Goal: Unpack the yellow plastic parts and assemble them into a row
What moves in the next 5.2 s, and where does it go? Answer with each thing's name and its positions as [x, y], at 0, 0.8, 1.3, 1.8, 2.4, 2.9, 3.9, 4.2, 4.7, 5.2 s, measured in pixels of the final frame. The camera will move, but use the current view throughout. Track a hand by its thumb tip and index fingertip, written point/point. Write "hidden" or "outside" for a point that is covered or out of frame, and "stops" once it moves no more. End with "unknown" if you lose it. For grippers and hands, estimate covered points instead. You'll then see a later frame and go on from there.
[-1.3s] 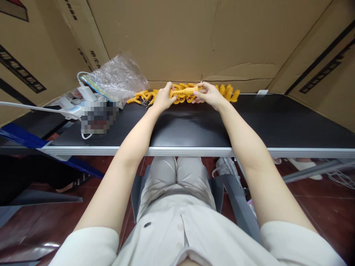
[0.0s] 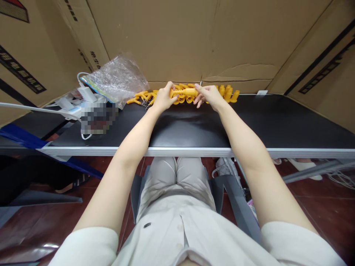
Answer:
yellow plastic corkscrew: [185, 92] [184, 91] [185, 92] [185, 92] [212, 77] [206, 89] stops
left hand: [175, 97]/[176, 91] [174, 97]/[173, 91] [174, 98]/[175, 91] [175, 97]/[175, 91] [177, 100]/[177, 100] [177, 101]/[176, 105] [178, 103]/[177, 107] [166, 99]/[167, 98] [156, 106]/[155, 98] [154, 95]/[154, 97]
right hand: [190, 81]/[193, 93] [188, 95]/[191, 87] [191, 90]/[193, 93] [188, 83]/[194, 93] [216, 77]/[215, 76] [205, 94]/[206, 84] [218, 103]/[218, 97] [217, 103]/[219, 99] [217, 103]/[218, 100] [222, 96]/[225, 93]

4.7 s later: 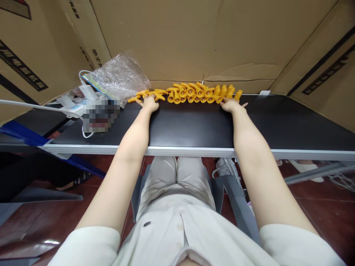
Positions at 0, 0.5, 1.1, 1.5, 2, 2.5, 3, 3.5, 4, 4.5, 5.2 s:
yellow T-shaped corkscrew handle: [151, 94] [154, 92] [154, 78] [164, 83] [165, 82] [174, 88] [175, 90] [177, 96] [177, 95] stops
yellow bell-shaped corkscrew body: [230, 92] [230, 90] [210, 81] [193, 91] [193, 94] [193, 93] [194, 93] [193, 95] [192, 93] stops
left hand: [157, 105]/[156, 97] [155, 94]/[155, 96] [162, 78]/[164, 80] [176, 82]/[175, 85] [178, 83]/[178, 86] [170, 73]/[178, 90] [176, 86]/[175, 83] [177, 102]/[177, 96] [175, 102]/[176, 95] [175, 100]/[176, 92] [174, 99]/[176, 91]
right hand: [218, 102]/[220, 99] [224, 96]/[227, 93] [204, 85]/[208, 78] [191, 98]/[191, 91] [188, 99]/[189, 92] [187, 98]/[189, 93] [192, 99]/[191, 93] [189, 100]/[189, 95] [190, 100]/[193, 90] [194, 81]/[196, 96] [197, 78]/[195, 96]

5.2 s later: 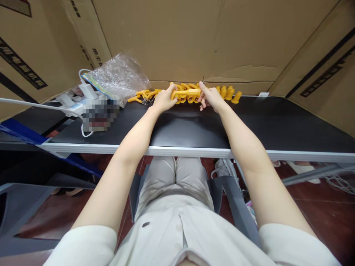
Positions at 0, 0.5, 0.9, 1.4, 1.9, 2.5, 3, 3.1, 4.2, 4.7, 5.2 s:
yellow T-shaped corkscrew handle: [177, 93] [177, 92] [177, 93] [177, 94] [177, 93] [178, 92] [178, 92] [178, 92] [204, 68] [174, 73] [174, 84]
yellow bell-shaped corkscrew body: [194, 92] [193, 91] [192, 92] [193, 92] [192, 92] [193, 90] [192, 90] [192, 90] [213, 81] [180, 87] [179, 89]
left hand: [174, 100]/[177, 92] [175, 98]/[175, 91] [176, 98]/[176, 92] [176, 98]/[176, 92] [176, 97]/[176, 92] [176, 97]/[177, 91] [176, 96]/[177, 91] [176, 96]/[177, 91] [176, 102]/[175, 105] [171, 109]/[171, 108] unknown
right hand: [197, 79]/[195, 97] [191, 94]/[195, 90] [193, 84]/[196, 94] [194, 84]/[195, 93] [193, 83]/[195, 94] [195, 80]/[193, 91] [194, 77]/[195, 92] [194, 76]/[195, 92] [204, 79]/[212, 72] [178, 87]/[178, 79] [177, 92]/[179, 84]

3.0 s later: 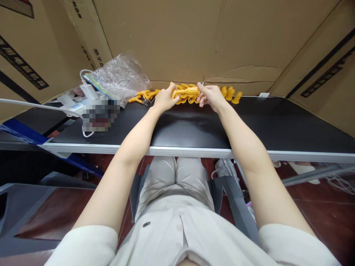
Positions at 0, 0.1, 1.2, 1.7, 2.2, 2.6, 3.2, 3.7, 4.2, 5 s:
yellow T-shaped corkscrew handle: [178, 92] [178, 92] [204, 69] [175, 74] [175, 85] stops
yellow bell-shaped corkscrew body: [192, 91] [193, 91] [213, 82] [181, 88] [179, 90] [179, 92] [179, 92] [179, 92] [179, 92] hidden
yellow T-shaped corkscrew handle: hidden hidden hidden hidden hidden hidden [143, 95] [144, 94] [146, 96] [163, 82]
yellow bell-shaped corkscrew body: [237, 98] [237, 98] [237, 98] [237, 98] [237, 98] [235, 97] [234, 98] [232, 97] [230, 96] [196, 93]
left hand: [177, 97]/[177, 91] [177, 97]/[177, 91] [177, 102]/[176, 105] [172, 110]/[171, 108] unknown
right hand: [194, 78]/[196, 93] [195, 77]/[196, 93] [204, 79]/[212, 73] [179, 88]/[179, 79] [178, 92]/[180, 84] [226, 92]/[232, 80] [231, 104]/[234, 94] unknown

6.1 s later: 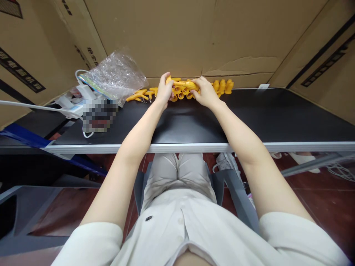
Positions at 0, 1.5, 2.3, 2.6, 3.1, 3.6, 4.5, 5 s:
yellow T-shaped corkscrew handle: [172, 81] [173, 91] stops
left hand: [173, 76]/[170, 73] [172, 98]/[172, 90] [173, 97]/[174, 90] [173, 96]/[173, 89] [176, 95]/[172, 89] [175, 95]/[172, 89] [178, 95]/[173, 90] [178, 96]/[173, 90]
right hand: [190, 91]/[187, 84] [189, 83]/[193, 91] [199, 72]/[195, 91] [196, 77]/[196, 89] [195, 76]/[196, 93] [189, 88]/[195, 87] [195, 71]/[191, 91] [196, 71]/[191, 91]

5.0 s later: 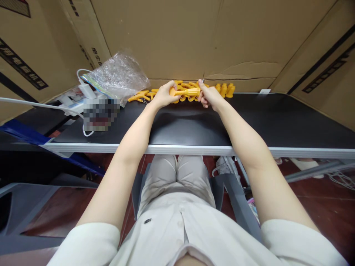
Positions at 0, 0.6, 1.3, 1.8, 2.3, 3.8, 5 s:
yellow T-shaped corkscrew handle: [176, 92] [176, 92] [177, 90] [212, 67] [184, 75] [181, 82] [181, 82]
yellow bell-shaped corkscrew body: [193, 92] [193, 91] [195, 89] [220, 80] [194, 83] [185, 87] [185, 87]
left hand: [179, 98]/[175, 92] [178, 98]/[175, 92] [182, 94]/[179, 87] [176, 99]/[176, 103] [180, 107]/[176, 111] [180, 106]/[177, 110] [147, 102]/[147, 96]
right hand: [198, 74]/[193, 93] [193, 81]/[197, 91] [197, 77]/[196, 86] [213, 73]/[215, 72] [189, 85]/[188, 78] unknown

